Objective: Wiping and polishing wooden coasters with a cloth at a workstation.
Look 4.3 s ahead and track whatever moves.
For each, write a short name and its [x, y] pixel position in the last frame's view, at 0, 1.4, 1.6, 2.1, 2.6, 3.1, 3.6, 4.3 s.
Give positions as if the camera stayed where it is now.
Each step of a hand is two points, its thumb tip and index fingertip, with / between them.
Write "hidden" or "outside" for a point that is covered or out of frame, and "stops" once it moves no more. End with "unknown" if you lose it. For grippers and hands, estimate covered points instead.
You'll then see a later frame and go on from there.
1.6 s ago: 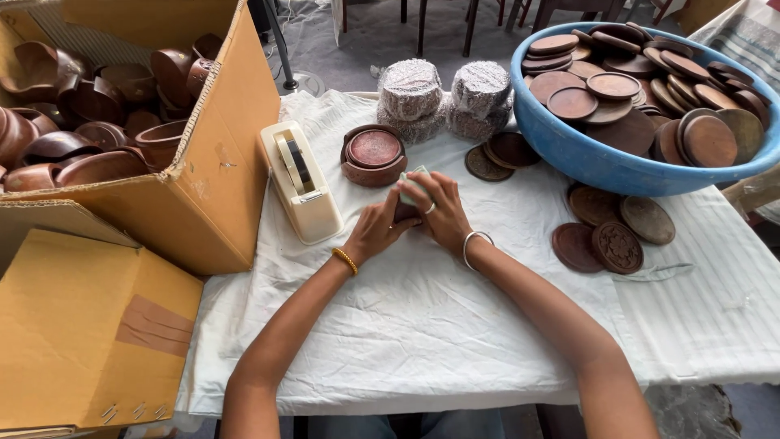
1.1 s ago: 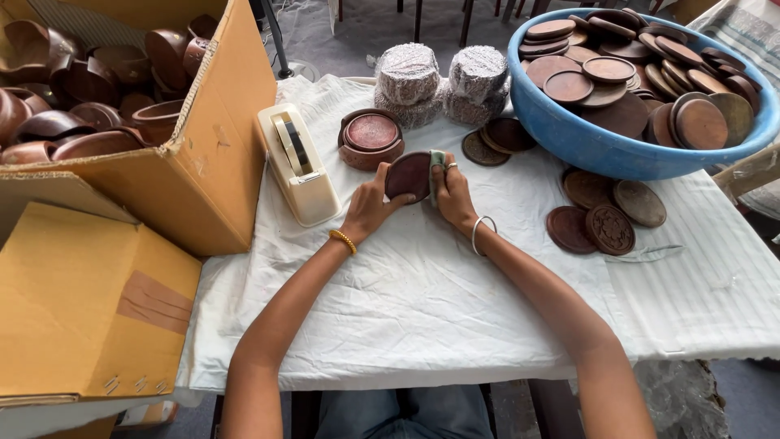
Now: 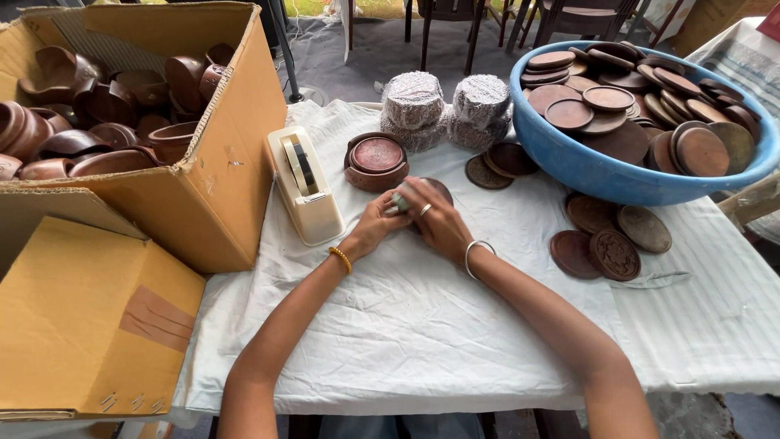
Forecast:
dark round wooden coaster: [423, 199] [412, 202] [409, 204] [408, 206] [406, 207] [398, 205] [401, 203] [403, 200]
small green cloth: [400, 201] [431, 178] [423, 182] [421, 186] [420, 186] stops
left hand: [409, 219]/[411, 191] [412, 216]/[413, 190] [411, 216]/[411, 191] [411, 217]/[412, 192] [411, 217]/[409, 188] [453, 276]/[443, 272] [497, 433]/[492, 416] [461, 426]/[470, 415]
right hand: [414, 212]/[399, 187] [434, 184]/[428, 169] [426, 189]/[423, 167] [423, 190]/[419, 172] [421, 193]/[418, 170] [416, 198]/[415, 174] stops

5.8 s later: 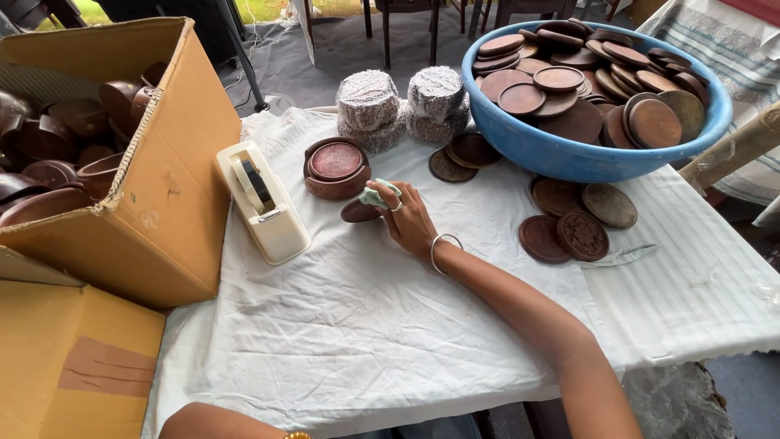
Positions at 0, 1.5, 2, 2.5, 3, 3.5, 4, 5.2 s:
dark round wooden coaster: [363, 210] [379, 210] [378, 219] [382, 210] [385, 211] [381, 199] [381, 202] [378, 215]
small green cloth: [373, 198] [380, 202] [371, 203] [390, 189] [385, 188] [370, 214] [379, 196] [368, 188]
left hand: outside/[405, 427] [379, 215]/[375, 198] [373, 203]/[375, 203] [376, 202]/[380, 193] [374, 200]/[379, 195] [355, 193]/[372, 199] [358, 194]/[371, 201] [364, 195]/[375, 199]
right hand: [379, 206]/[372, 182] [384, 205]/[376, 184] [380, 213]/[365, 184] [393, 198]/[393, 164] [395, 193]/[386, 180] [380, 215]/[361, 200] [375, 229]/[361, 217] [384, 209]/[367, 186]

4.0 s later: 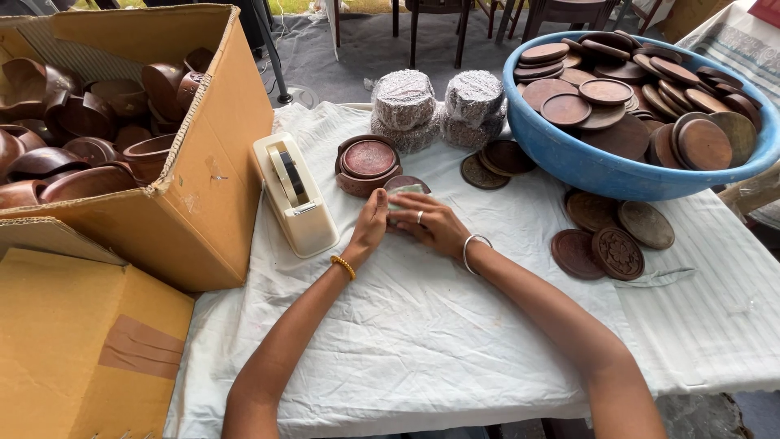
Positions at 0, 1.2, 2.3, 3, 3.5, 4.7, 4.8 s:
small green cloth: [406, 193] [395, 184] [398, 194] [402, 189] [391, 198] [402, 184] [395, 188]
right hand: [399, 225]/[386, 213] [409, 206]/[394, 182] [393, 227]/[379, 198] [407, 201]/[404, 170] [402, 212]/[393, 179] [412, 197]/[401, 167] [404, 208]/[386, 183]

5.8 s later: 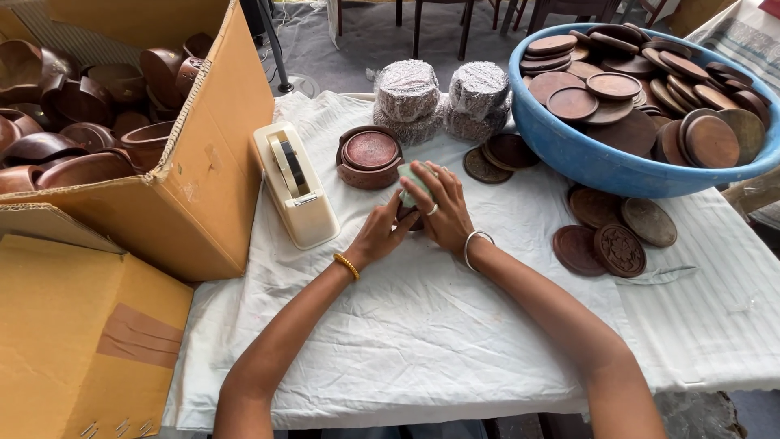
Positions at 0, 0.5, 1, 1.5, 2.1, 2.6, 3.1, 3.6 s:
dark round wooden coaster: [408, 210] [415, 202] [413, 201] [407, 208] [392, 149] [380, 145] stops
small green cloth: [409, 188] [435, 174] [432, 177] [422, 181] [438, 178] [434, 183] [434, 181] [490, 136]
left hand: [416, 215]/[411, 192] [416, 211]/[407, 187] [418, 212]/[406, 193] [412, 203]/[408, 196] [403, 166]/[408, 150] [392, 161]/[393, 143] [400, 167]/[393, 147] [405, 177]/[402, 144]
right hand: [417, 200]/[405, 177] [439, 181]/[435, 164] [434, 185]/[431, 164] [425, 188]/[421, 168] [443, 176]/[443, 164] [439, 181]/[440, 167] [438, 180]/[438, 166] [489, 152]/[484, 132]

